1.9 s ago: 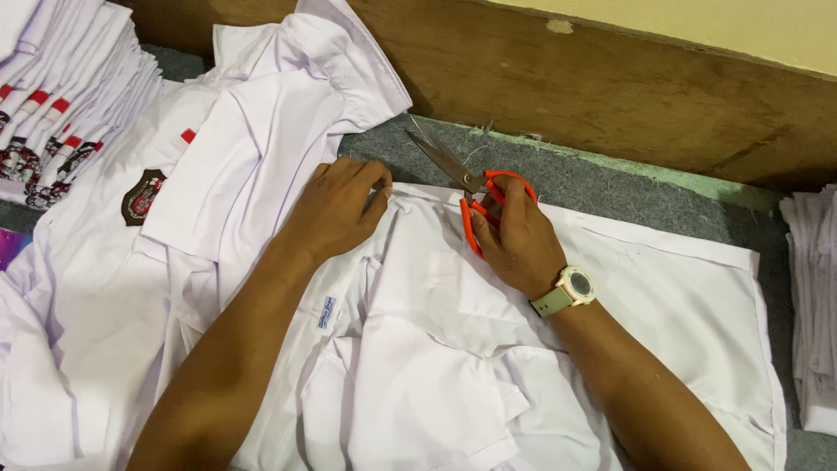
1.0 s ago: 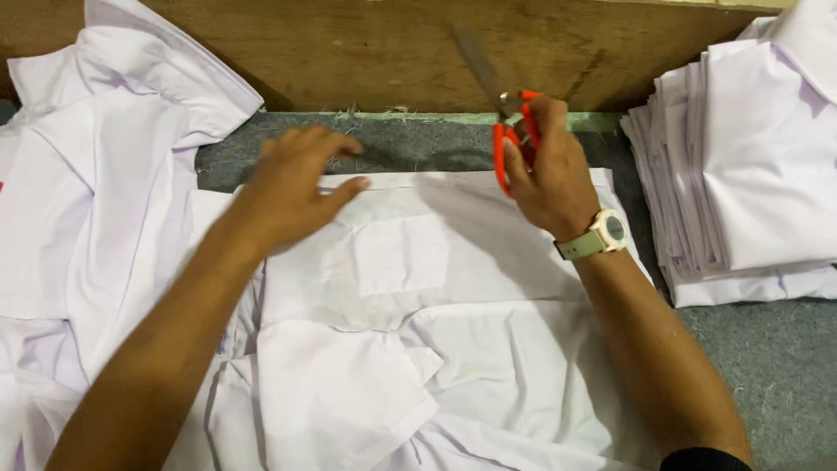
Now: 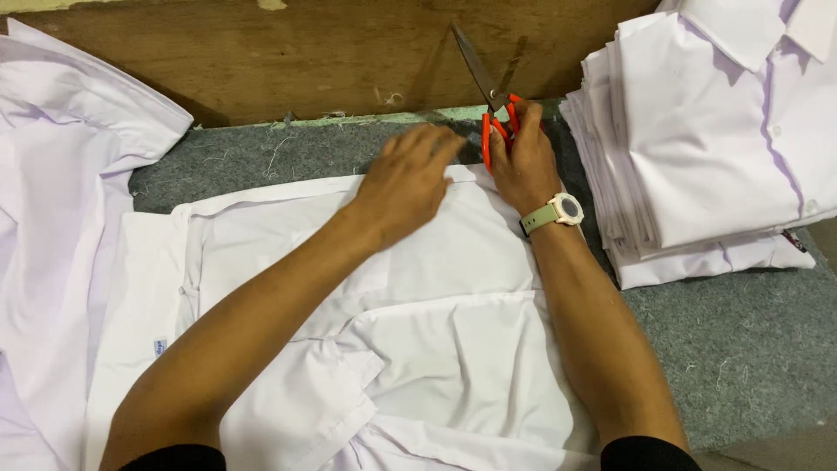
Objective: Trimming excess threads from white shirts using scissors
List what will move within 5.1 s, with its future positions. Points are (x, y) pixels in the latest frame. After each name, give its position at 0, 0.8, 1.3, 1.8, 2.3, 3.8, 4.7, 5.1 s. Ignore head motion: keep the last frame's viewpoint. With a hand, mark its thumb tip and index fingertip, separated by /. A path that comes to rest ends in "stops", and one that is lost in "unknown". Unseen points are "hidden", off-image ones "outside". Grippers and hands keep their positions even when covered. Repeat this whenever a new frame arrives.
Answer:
red-handled scissors: (494, 101) (502, 96) (487, 108) (478, 110) (468, 110) (456, 179) stops
white short-sleeved shirt: (360, 327) (368, 328) (365, 315) (362, 308) (356, 318) (357, 380) stops
left hand: (446, 177)/(462, 140) (464, 184)/(469, 153) (460, 172)/(466, 161) (462, 170)/(468, 170) (456, 169)/(459, 163) (268, 304)/(274, 269) (264, 308)/(270, 275) (263, 310)/(270, 275)
right hand: (496, 127)/(513, 106) (501, 121)/(520, 98) (486, 138)/(504, 107) (481, 141)/(497, 110) (472, 139)/(489, 107) (462, 205)/(477, 173) (463, 209)/(480, 180) (467, 207)/(482, 177)

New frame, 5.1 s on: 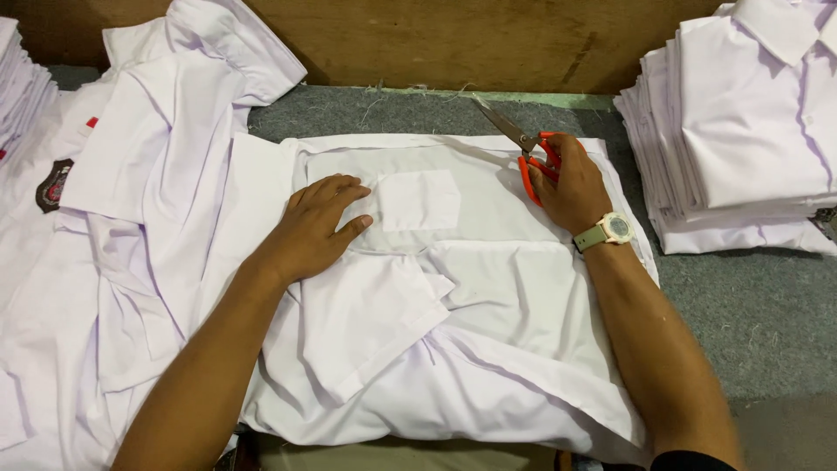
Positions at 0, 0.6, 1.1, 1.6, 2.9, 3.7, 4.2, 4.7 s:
red-handled scissors: (527, 144) (520, 139) (510, 117) (495, 106) (408, 110) (525, 101) (723, 259) (722, 232)
white short-sleeved shirt: (438, 288) (438, 288) (424, 278) (415, 255) (426, 256) (434, 258) (434, 258) (430, 265)
left hand: (364, 217)/(366, 197) (363, 217)/(364, 194) (303, 152)/(295, 132) (363, 201)/(368, 162) (361, 168)/(373, 156) (320, 156)/(327, 113) unknown
right hand: (531, 167)/(549, 141) (536, 167)/(554, 141) (543, 171)/(557, 140) (540, 175)/(554, 145) (471, 204)/(474, 164) (574, 200)/(573, 153) (751, 315)/(741, 278) (714, 282)/(719, 241)

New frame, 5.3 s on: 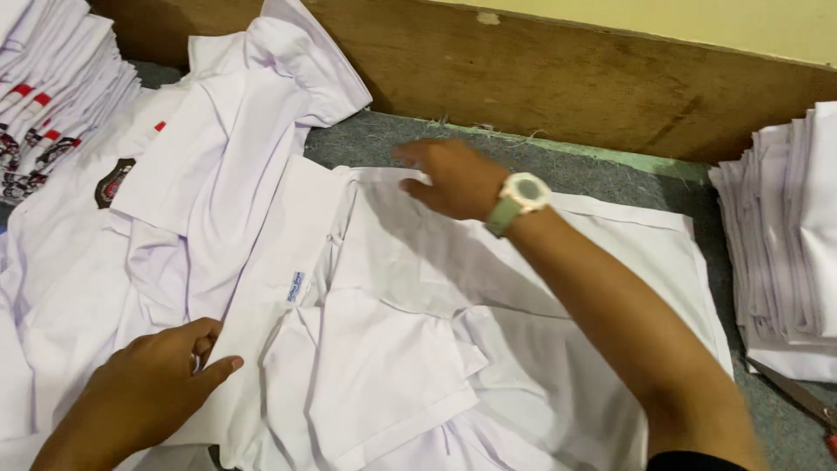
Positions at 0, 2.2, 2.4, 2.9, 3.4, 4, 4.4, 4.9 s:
white short-sleeved shirt: (458, 334) (465, 322) (491, 352) (478, 372) (473, 368) (461, 354) (442, 339) (434, 316)
left hand: (238, 363)/(205, 363) outside/(259, 454) (260, 434)/(266, 386) (266, 294)/(258, 307) (352, 159)/(343, 115) (288, 279)/(270, 278) (262, 121)/(252, 119) (293, 151)/(283, 119)
right hand: (405, 184)/(396, 156) (725, 208)/(737, 189) (759, 321)/(774, 294) outside/(824, 459) outside (707, 407)/(738, 413) (766, 451)/(787, 455) (747, 375)/(783, 354)

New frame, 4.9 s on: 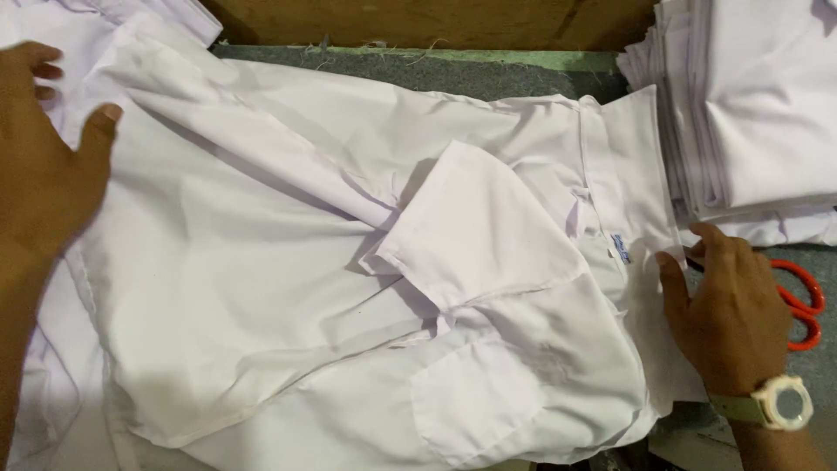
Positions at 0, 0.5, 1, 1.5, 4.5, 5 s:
white short-sleeved shirt: (373, 268) (370, 279) (386, 285) (389, 281) (358, 261) (358, 261)
left hand: (108, 113)/(69, 67) (252, 445)/(254, 400) (211, 404)/(245, 379) (197, 330)/(224, 316) outside (145, 329)/(147, 285)
right hand: (664, 258)/(693, 230) (571, 281)/(573, 221) (512, 224)/(516, 179) (601, 179)/(613, 167) unknown

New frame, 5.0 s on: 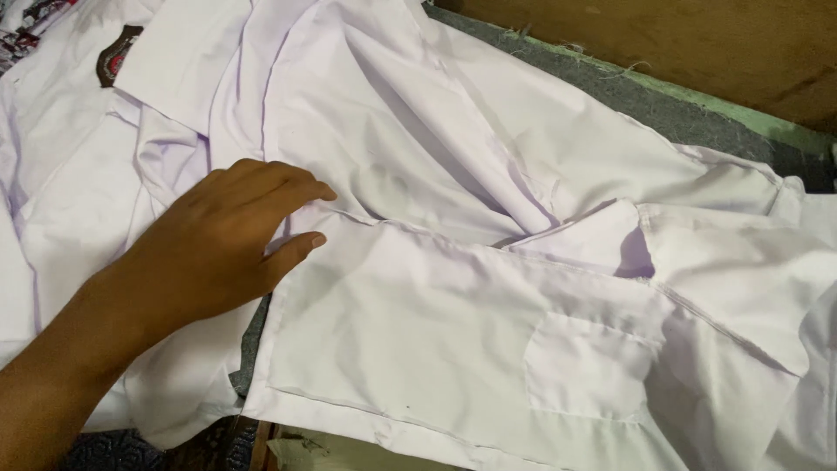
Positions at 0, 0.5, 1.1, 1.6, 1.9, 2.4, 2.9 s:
red-handled scissors: hidden (790, 313) (517, 263) (524, 253) (521, 253) (519, 250) (771, 231)
white short-sleeved shirt: (504, 255) (504, 255) (491, 247) (490, 240) (484, 236) (488, 238) (513, 247)
left hand: (311, 244)/(325, 207) (332, 214)/(353, 224) (335, 247)/(348, 231) (332, 208)/(334, 212) (340, 230)/(347, 213) (336, 223)/(345, 219) (325, 227)/(338, 192)

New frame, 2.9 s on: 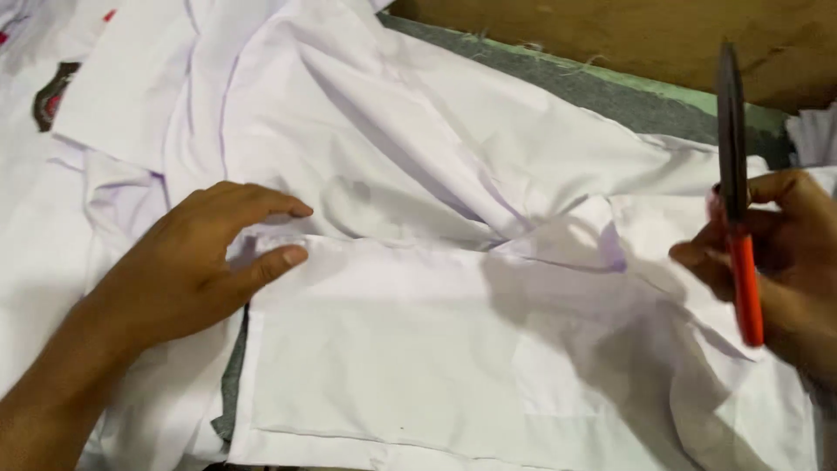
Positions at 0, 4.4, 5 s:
red-handled scissors: (735, 216) hidden (728, 286)
white short-sleeved shirt: (490, 255) (490, 255) (472, 272)
left hand: (295, 255)/(306, 216) (204, 455)/(223, 368) (379, 323)/(397, 239)

